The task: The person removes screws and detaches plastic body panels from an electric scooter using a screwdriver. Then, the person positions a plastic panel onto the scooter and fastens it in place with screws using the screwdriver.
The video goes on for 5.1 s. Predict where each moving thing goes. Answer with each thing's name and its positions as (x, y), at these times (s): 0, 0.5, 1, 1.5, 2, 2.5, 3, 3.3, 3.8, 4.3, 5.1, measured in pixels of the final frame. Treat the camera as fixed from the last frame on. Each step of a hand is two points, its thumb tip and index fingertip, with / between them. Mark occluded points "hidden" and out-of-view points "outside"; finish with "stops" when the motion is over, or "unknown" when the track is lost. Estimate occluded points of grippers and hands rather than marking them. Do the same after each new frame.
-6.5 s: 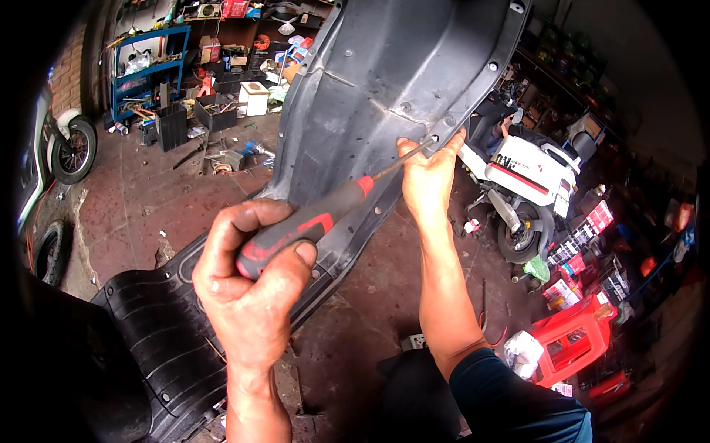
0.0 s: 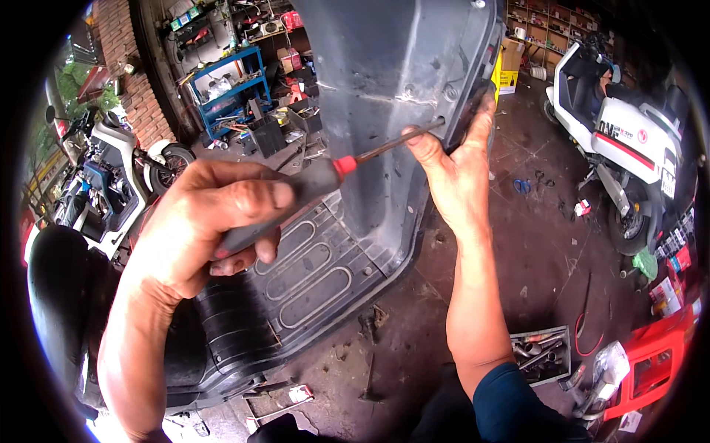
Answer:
red and grey screwdriver: (327, 175) (331, 165) (329, 172) (328, 173) (213, 166) (191, 365) (327, 402) (299, 409) (292, 412) (285, 415) (360, 392)
curved black plastic panel: hidden hidden hidden hidden hidden hidden (403, 225) (403, 225) (400, 237) (397, 249) (491, 319)
left hand: (273, 179)/(284, 196) (255, 175)/(269, 165) (266, 183)/(285, 185) (287, 210)/(283, 188) (233, 206)/(229, 185) (220, 363)/(216, 352) (323, 418)/(323, 406) (302, 426)/(298, 408) outside/(266, 436) (300, 431)/(291, 418) (454, 363)/(429, 319)
right hand: (412, 128)/(488, 96) (462, 125)/(475, 90) (462, 125)/(462, 93) (460, 127)/(468, 99) (518, 115)/(481, 95) (490, 327)/(499, 315) (480, 369)/(495, 353) (406, 273)/(402, 274) (373, 230)/(370, 228) (398, 279)/(397, 281) (539, 332)/(533, 323)

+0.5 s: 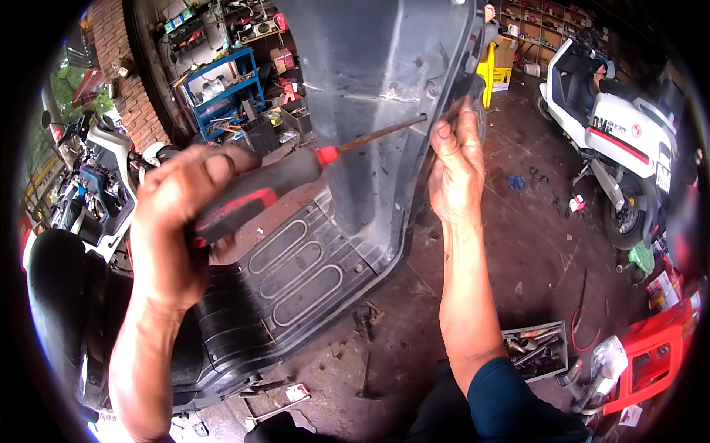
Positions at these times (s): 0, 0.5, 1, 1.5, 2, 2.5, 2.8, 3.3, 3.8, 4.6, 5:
red and grey screwdriver: (311, 164) (308, 170) (309, 171) (201, 168) (187, 365) (322, 400) (295, 408) (288, 411) (282, 414) (355, 390) (355, 390)
curved black plastic panel: hidden hidden hidden hidden hidden (393, 223) (393, 223) (391, 235) (388, 247) (482, 314) (452, 257)
left hand: (239, 175)/(254, 166) (250, 182)/(269, 184) (271, 208)/(268, 187) (220, 205)/(218, 185) (214, 362)/(210, 351) (318, 417)/(318, 404) (298, 424)/(294, 407) outside/(263, 436) (296, 430)/(287, 417) (447, 359)/(420, 316) (422, 346)/(338, 273)
right hand: (443, 121)/(458, 87) (443, 122)/(445, 90) (443, 124)/(452, 97) (501, 110)/(464, 92) (483, 323)/(492, 311) (475, 365)/(489, 349) (398, 270)/(394, 272) (365, 229)/(362, 227) (390, 277)/(389, 279) (532, 328)/(526, 318) (558, 271)/(540, 256)

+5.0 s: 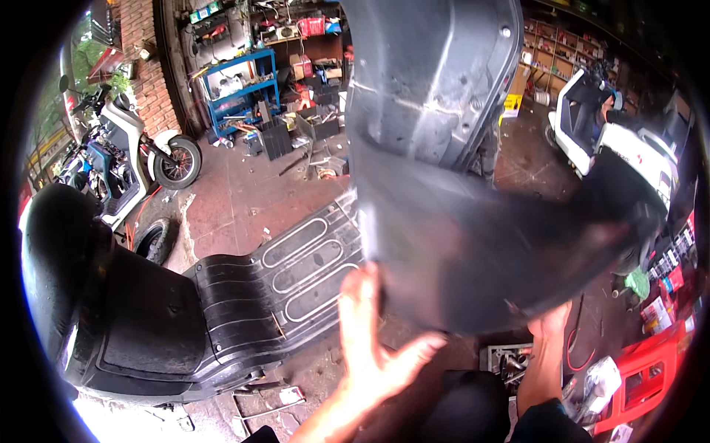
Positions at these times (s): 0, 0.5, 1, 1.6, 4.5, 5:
curved black plastic panel: (483, 257) (380, 14) (403, 42) (412, 49) hidden hidden
left hand: (453, 340)/(378, 261) (306, 64)/(277, 60) (318, 50)/(314, 44) (330, 55)/(336, 52) unknown
right hand: (572, 282)/(556, 268) (485, 97)/(474, 97) (476, 87)/(510, 119) (484, 80)/(515, 74) (425, 306)/(417, 306) (352, 72)/(336, 82)

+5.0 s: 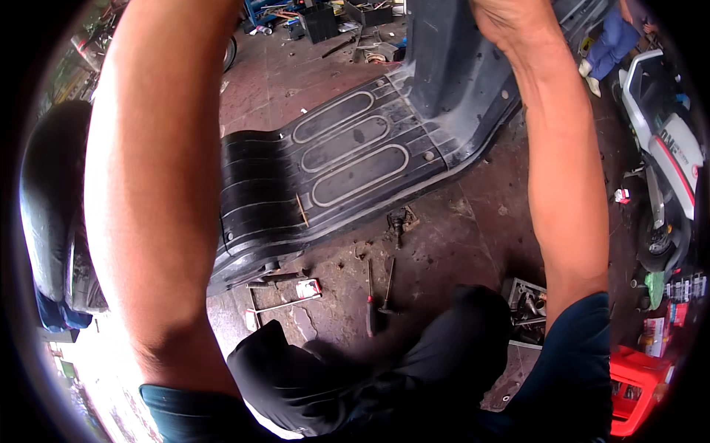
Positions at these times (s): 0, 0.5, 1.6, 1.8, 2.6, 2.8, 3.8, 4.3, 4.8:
red and grey screwdriver: (369, 300) (368, 295) (294, 71) (312, 64) (331, 48) (323, 40) (276, 57) (184, 122) (191, 125)
left hand: outside (376, 301)/(358, 296) (304, 187)/(254, 130) (315, 173)/(269, 118) (330, 155)/(282, 98) (316, 147)/(287, 94) (261, 147)/(231, 89) (187, 184)/(183, 155) (206, 178)/(190, 162)

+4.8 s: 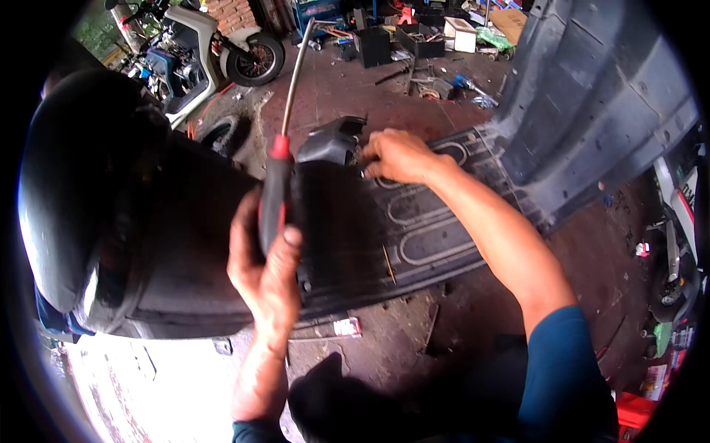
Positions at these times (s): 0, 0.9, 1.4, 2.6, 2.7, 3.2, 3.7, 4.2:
red and grey screwdriver: (280, 155) (300, 289) (279, 235) (358, 243) (358, 239) (373, 229) (314, 217) (250, 88)
curved black plastic panel: (331, 142) (331, 142) (331, 142) (325, 112) (324, 113) (323, 117) (327, 113) (351, 55)
left hand: (298, 228)/(265, 196) (312, 349)/(284, 326) (292, 302)/(257, 273) (316, 281)/(286, 253) (313, 280)/(283, 251) (314, 274)/(283, 246) (320, 256)/(285, 224) (270, 106)/(285, 104)
right hand: (374, 173)/(369, 160) (443, 155)/(430, 167) (388, 98)/(388, 109) (363, 121)/(374, 120) (361, 118)/(368, 120) (360, 125)/(363, 130) (366, 93)/(368, 100) (482, 103)/(481, 121)

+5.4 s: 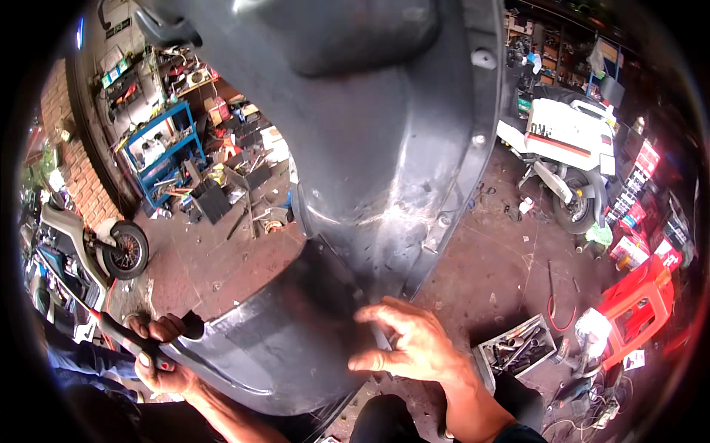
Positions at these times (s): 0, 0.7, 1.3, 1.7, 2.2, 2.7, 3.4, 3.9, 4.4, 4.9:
red and grey screwdriver: (105, 322) (41, 226) (144, 218) (139, 147) (244, 209) (64, 234) (70, 192) (72, 192) (69, 142) (69, 260)
curved black plastic panel: (283, 338) (308, 324) (328, 222) (329, 135) (353, 153) (359, 178) (369, 170) (365, 166) (365, 148) (353, 162)
left hand: (149, 352)/(146, 334) (71, 279)/(89, 227) (188, 232)/(187, 204) (181, 151)/(188, 138) (206, 182)/(210, 164) (109, 202)/(115, 143) (135, 164)/(157, 157) (126, 182)/(140, 170) (137, 135)/(155, 122) (143, 217)/(143, 195)
right hand: (356, 363)/(367, 312) (476, 265)/(450, 270) (488, 162)/(461, 159) (471, 117)/(501, 144) (466, 114)/(499, 130) (455, 142)/(474, 161) (455, 151)/(484, 136) (441, 168)/(478, 138) (448, 156)/(471, 130) (454, 152)/(477, 131)

